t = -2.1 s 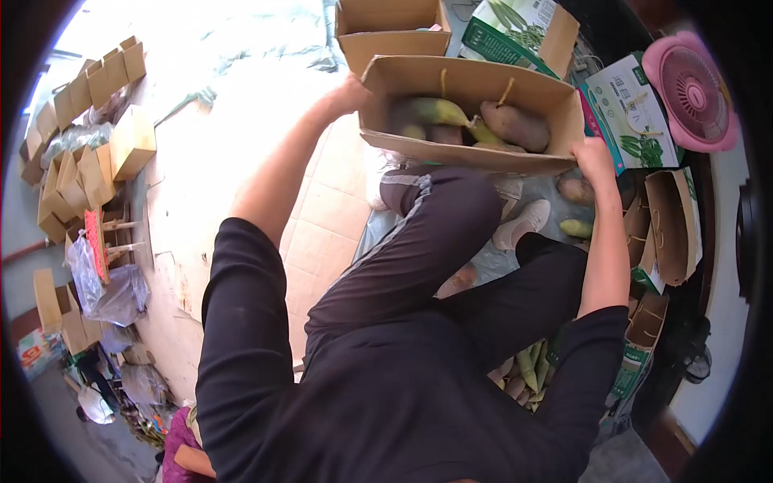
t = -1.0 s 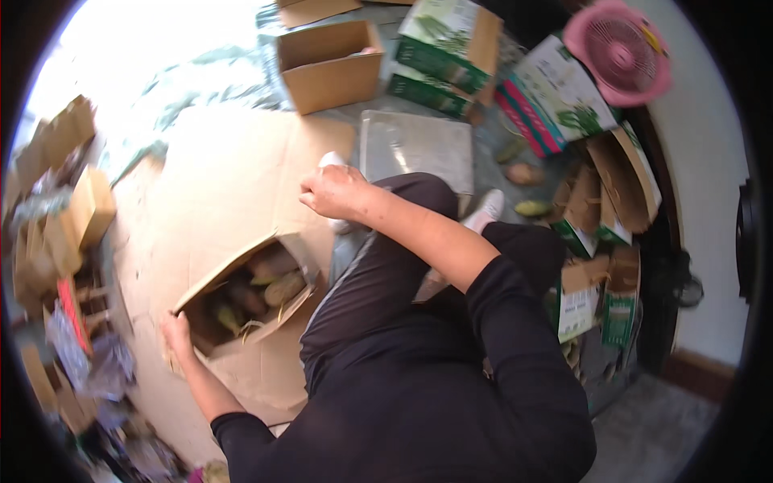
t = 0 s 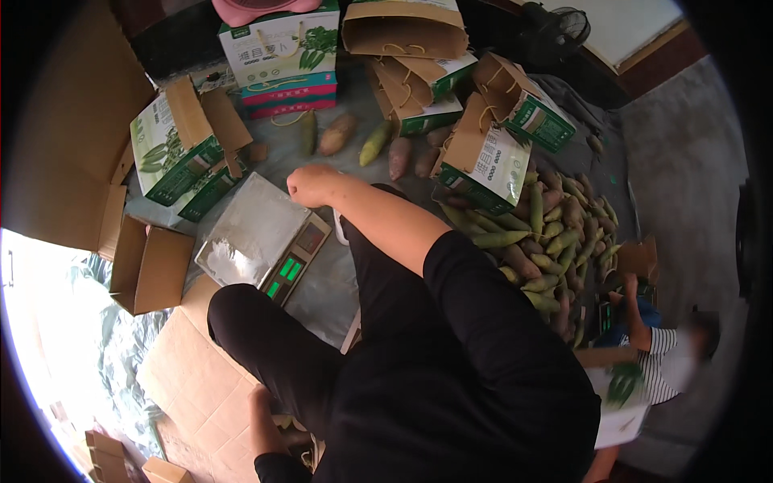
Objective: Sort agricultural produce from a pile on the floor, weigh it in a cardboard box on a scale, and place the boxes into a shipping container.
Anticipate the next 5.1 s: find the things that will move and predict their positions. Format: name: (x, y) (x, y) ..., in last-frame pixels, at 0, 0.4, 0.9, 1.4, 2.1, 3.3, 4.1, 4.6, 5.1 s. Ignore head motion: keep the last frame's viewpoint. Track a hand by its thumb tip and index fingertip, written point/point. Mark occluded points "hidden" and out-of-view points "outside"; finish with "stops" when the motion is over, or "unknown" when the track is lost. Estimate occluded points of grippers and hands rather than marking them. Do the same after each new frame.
green and white gift box with yellow handles: (525, 103) (525, 103) (525, 103) (525, 103) (527, 105) (369, 86) (222, 213) (227, 224) (244, 222)
left hand: (280, 384)/(286, 393) (304, 377)/(310, 379) (180, 319)/(179, 314) (209, 276)/(207, 267) (214, 278)/(207, 268) (220, 286)/(198, 256) (215, 269)/(207, 261) (213, 280)/(204, 257) (215, 275)/(214, 267)
right hand: (298, 197)/(298, 196) (307, 193)/(306, 191) (381, 118)/(381, 116) (503, 121)/(503, 112) (523, 135)/(522, 136) (400, 20)/(392, 15) (428, 148)/(421, 142) (441, 274)/(436, 271) (433, 273)/(432, 271)

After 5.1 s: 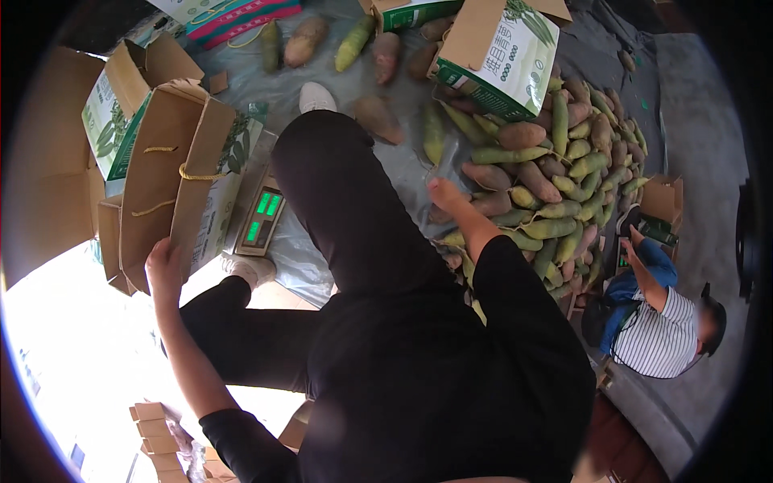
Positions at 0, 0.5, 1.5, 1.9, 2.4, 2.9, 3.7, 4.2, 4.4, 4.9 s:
green and white gift box with yellow handles: (187, 187) (186, 192) (166, 207) (164, 222) (170, 206) (191, 197) (191, 195) (188, 197) (189, 196) (177, 202)
reddish-brown radish: (440, 215) (437, 212) (369, 88) (114, 169) hidden hidden hidden hidden hidden hidden
tapered green radish: (465, 123) (465, 123) (465, 123) (465, 123) (465, 123) (450, 116) (432, 133) stops
left hand: (176, 251)/(175, 242) (172, 257)/(173, 247) (189, 259)/(187, 242) (190, 263)/(187, 246) (189, 259)/(189, 240) stops
right hand: (432, 188)/(430, 185) (438, 212)/(431, 204) (393, 96)/(405, 60) (150, 166)/(123, 122) (163, 221)/(153, 190) (451, 129)/(456, 123) (470, 198)/(478, 184) (472, 215)/(476, 203) (475, 201)/(474, 189) (515, 210)/(529, 207)

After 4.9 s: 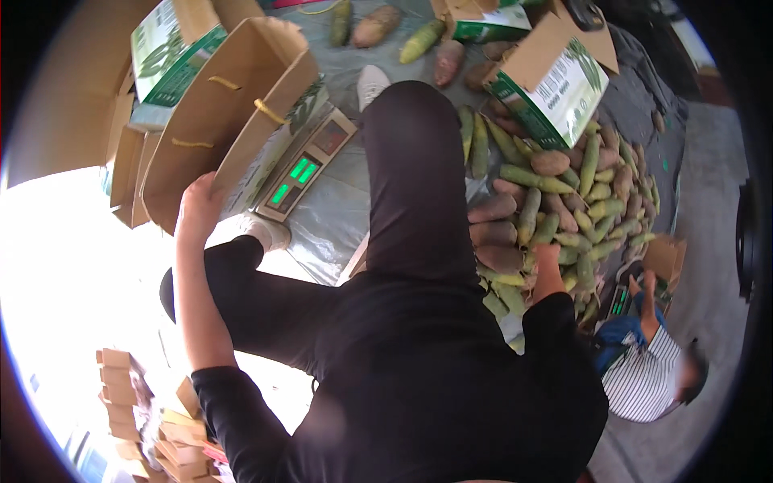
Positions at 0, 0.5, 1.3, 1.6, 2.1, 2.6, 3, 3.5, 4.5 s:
green and white printed gift box: (637, 366) (637, 366) (637, 366) (637, 366) (637, 366) (618, 133) (617, 131) (635, 79) (561, 29)
green radish: (545, 229) (529, 216) (237, 84) hidden hidden hidden hidden hidden hidden
right hand: (535, 239)/(548, 240) (531, 229)/(531, 226) (272, 72)/(260, 43) (385, 40)/(376, 20) (526, 191)/(528, 186) (604, 202)/(590, 205) (607, 193)/(591, 196) (634, 121)/(636, 117) (520, 224)/(534, 227)

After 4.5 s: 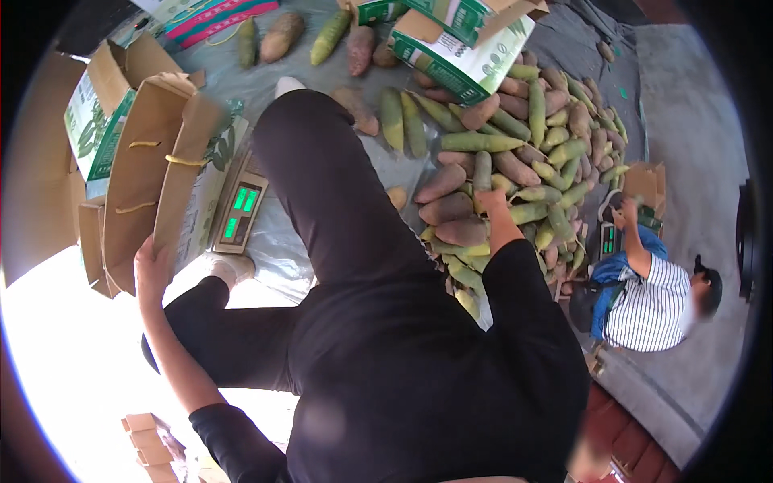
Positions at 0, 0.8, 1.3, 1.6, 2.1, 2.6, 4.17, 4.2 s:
green and white gift box with yellow handles: (169, 181) (158, 180) (158, 184) (159, 185) (167, 184) (163, 184) (159, 194) (159, 193)
long green radish: (482, 175) (451, 143) (208, 59) (152, 175) (169, 171) (183, 168) stops
reddish-brown radish: (441, 184) (441, 184) (441, 184) (441, 184) (441, 184) (438, 165) (140, 100) (140, 116)
left hand: (163, 249)/(163, 233) (170, 246)/(170, 233) (174, 252)/(175, 235) (172, 245)/(170, 229) (169, 251)/(167, 233) (173, 247)/(169, 232) (180, 238)/(178, 221) (181, 238)/(178, 221)
right hand: (476, 191)/(493, 189) (464, 168)/(468, 159) (269, 56)/(252, 17) (161, 161)/(145, 140) (380, 80)/(383, 67) (443, 162)/(452, 165) (162, 45)/(176, 5) (154, 54)/(167, 18)

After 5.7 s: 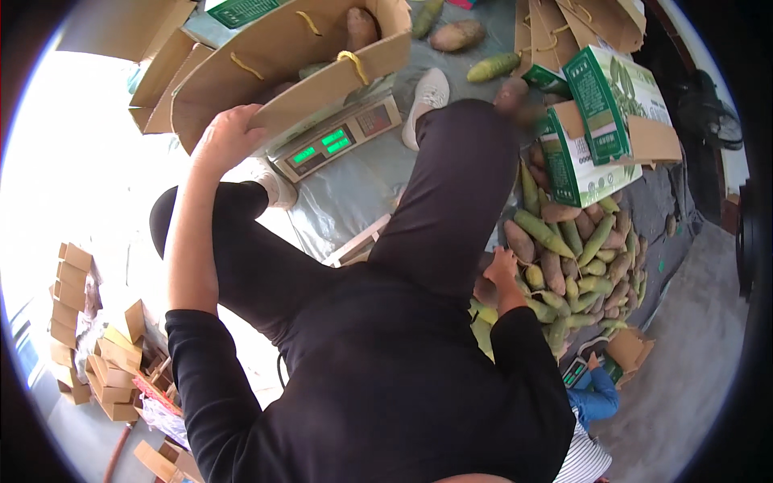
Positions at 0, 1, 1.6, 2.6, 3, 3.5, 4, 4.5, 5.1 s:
reddish-brown radish: (488, 261) (425, 3) (312, 65) stops
reddish-brown radish: (486, 291) hidden hidden (507, 232) (514, 182) outside (269, 86) stops
left hand: (258, 130)/(260, 107) (251, 131)/(255, 115) (245, 135)/(252, 121) (253, 135)/(256, 127) (242, 140)/(248, 123) (270, 160)/(241, 122) (267, 162)/(240, 122) (260, 154)/(233, 116) (260, 157)/(232, 120)
right hand: (486, 274)/(497, 250) (456, 29)/outside (513, 126)/(518, 110) (487, 225)/(507, 222) (497, 183)/(524, 175) (466, 10)/outside (299, 28)/outside (510, 137)/(516, 125) (463, 304)/(472, 281)

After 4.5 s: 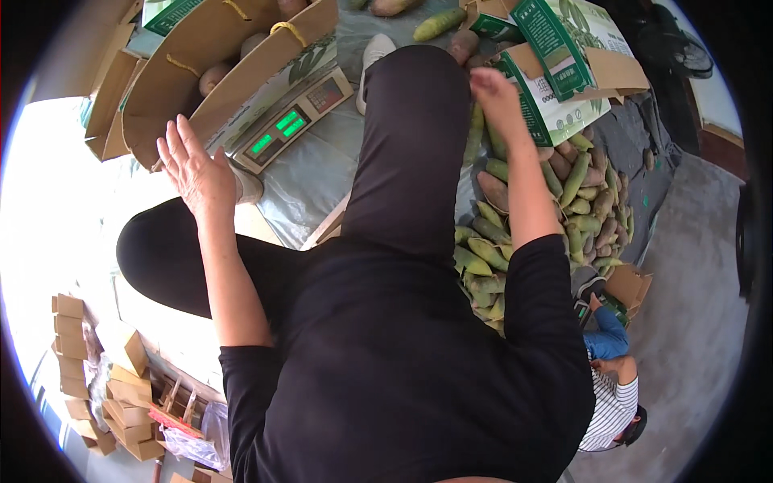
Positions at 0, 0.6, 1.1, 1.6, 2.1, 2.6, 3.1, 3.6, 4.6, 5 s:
green and white gift box with yellow handles: (230, 72) (230, 72) (230, 72) (230, 72) (230, 72) (230, 72) (230, 72) (230, 72) (239, 56) (224, 59)
plump green radish: hidden hidden hidden (470, 225) (493, 19) (198, 60) (229, 81) stops
right hand: (468, 85)/(473, 73) (452, 266)/(457, 242) (458, 265)/(460, 245) (463, 241)/(473, 220) (477, 31)/outside (201, 52)/(177, 26) (457, 49)/(460, 34) (460, 102)/(454, 93) outside outside

